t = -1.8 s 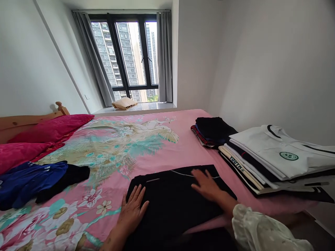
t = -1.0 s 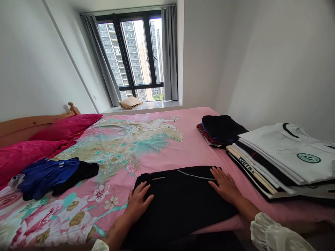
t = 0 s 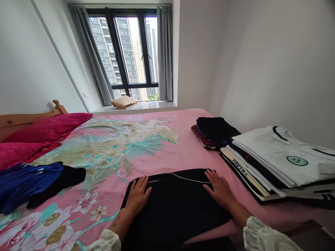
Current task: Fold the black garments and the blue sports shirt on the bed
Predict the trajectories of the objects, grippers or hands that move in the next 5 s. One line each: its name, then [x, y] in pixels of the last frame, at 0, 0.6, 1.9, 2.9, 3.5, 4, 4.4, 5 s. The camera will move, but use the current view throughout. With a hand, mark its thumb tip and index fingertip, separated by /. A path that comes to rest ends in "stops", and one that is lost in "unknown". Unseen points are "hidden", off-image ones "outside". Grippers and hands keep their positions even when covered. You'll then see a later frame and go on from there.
left hand: [152, 188]/[153, 178] [146, 190]/[148, 180] [153, 196]/[150, 180] [137, 218]/[132, 199] unknown

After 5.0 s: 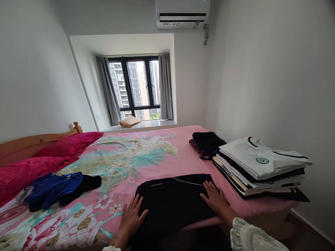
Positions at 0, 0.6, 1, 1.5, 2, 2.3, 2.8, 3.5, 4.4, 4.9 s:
left hand: [146, 210]/[142, 197] [146, 210]/[142, 198] [146, 210]/[142, 198] [146, 210]/[142, 198] [144, 214]/[142, 203] [144, 215]/[142, 203] [145, 215]/[142, 203] [199, 205]/[198, 195] [141, 219]/[136, 207] [141, 213]/[141, 203]
right hand: [202, 194]/[204, 183] [202, 194]/[204, 183] [202, 194]/[205, 183] [202, 193]/[204, 183] [197, 190]/[200, 182] [148, 218]/[147, 203] [206, 195]/[207, 185] [207, 193]/[210, 184] stops

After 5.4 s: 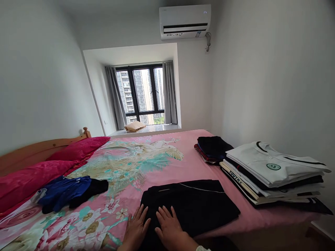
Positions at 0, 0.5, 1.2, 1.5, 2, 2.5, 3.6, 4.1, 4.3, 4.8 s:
left hand: [148, 219]/[147, 207] [149, 219]/[147, 207] [184, 223]/[181, 207] [155, 225]/[151, 209] [155, 225]/[151, 210] unknown
right hand: [156, 226]/[155, 210] [215, 204]/[216, 192] unknown

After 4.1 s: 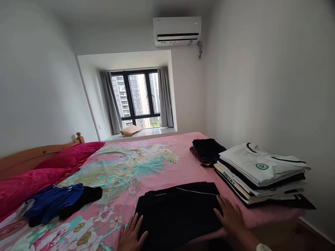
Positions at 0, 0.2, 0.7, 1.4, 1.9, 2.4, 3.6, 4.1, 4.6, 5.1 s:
black trousers with a thin light stripe: [178, 213] [177, 213] [178, 214] [178, 212] [178, 213] [179, 216] [177, 207] [177, 205] [176, 208] [177, 211]
right hand: [217, 209]/[218, 197] [202, 204]/[204, 192] [195, 206]/[196, 195] [209, 201]/[211, 191] [209, 201]/[211, 191] [198, 197]/[201, 187] [202, 192]/[205, 183] stops

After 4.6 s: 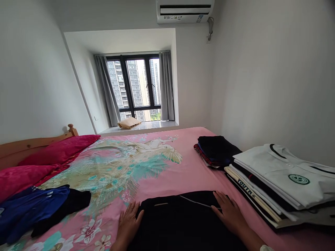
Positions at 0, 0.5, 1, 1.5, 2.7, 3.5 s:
black trousers with a thin light stripe: [180, 225] [180, 229] [182, 231] [183, 238] [185, 237] [184, 234]
left hand: [142, 212]/[139, 202] [136, 226]/[133, 212] [135, 230]/[132, 216] outside/[129, 236] outside/[130, 249] unknown
right hand: [213, 206]/[214, 192] [214, 206]/[215, 193] [214, 207]/[215, 193] [210, 214]/[210, 199] [236, 229]/[239, 215] [238, 229]/[239, 216]

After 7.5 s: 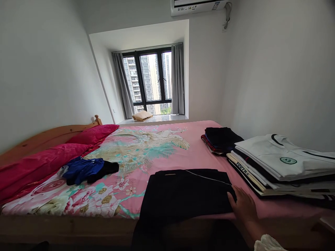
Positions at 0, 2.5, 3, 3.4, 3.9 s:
right hand: [229, 194]/[232, 186] [228, 193]/[231, 186] [204, 182]/[203, 175] [211, 184]/[214, 176] [211, 177]/[212, 172]

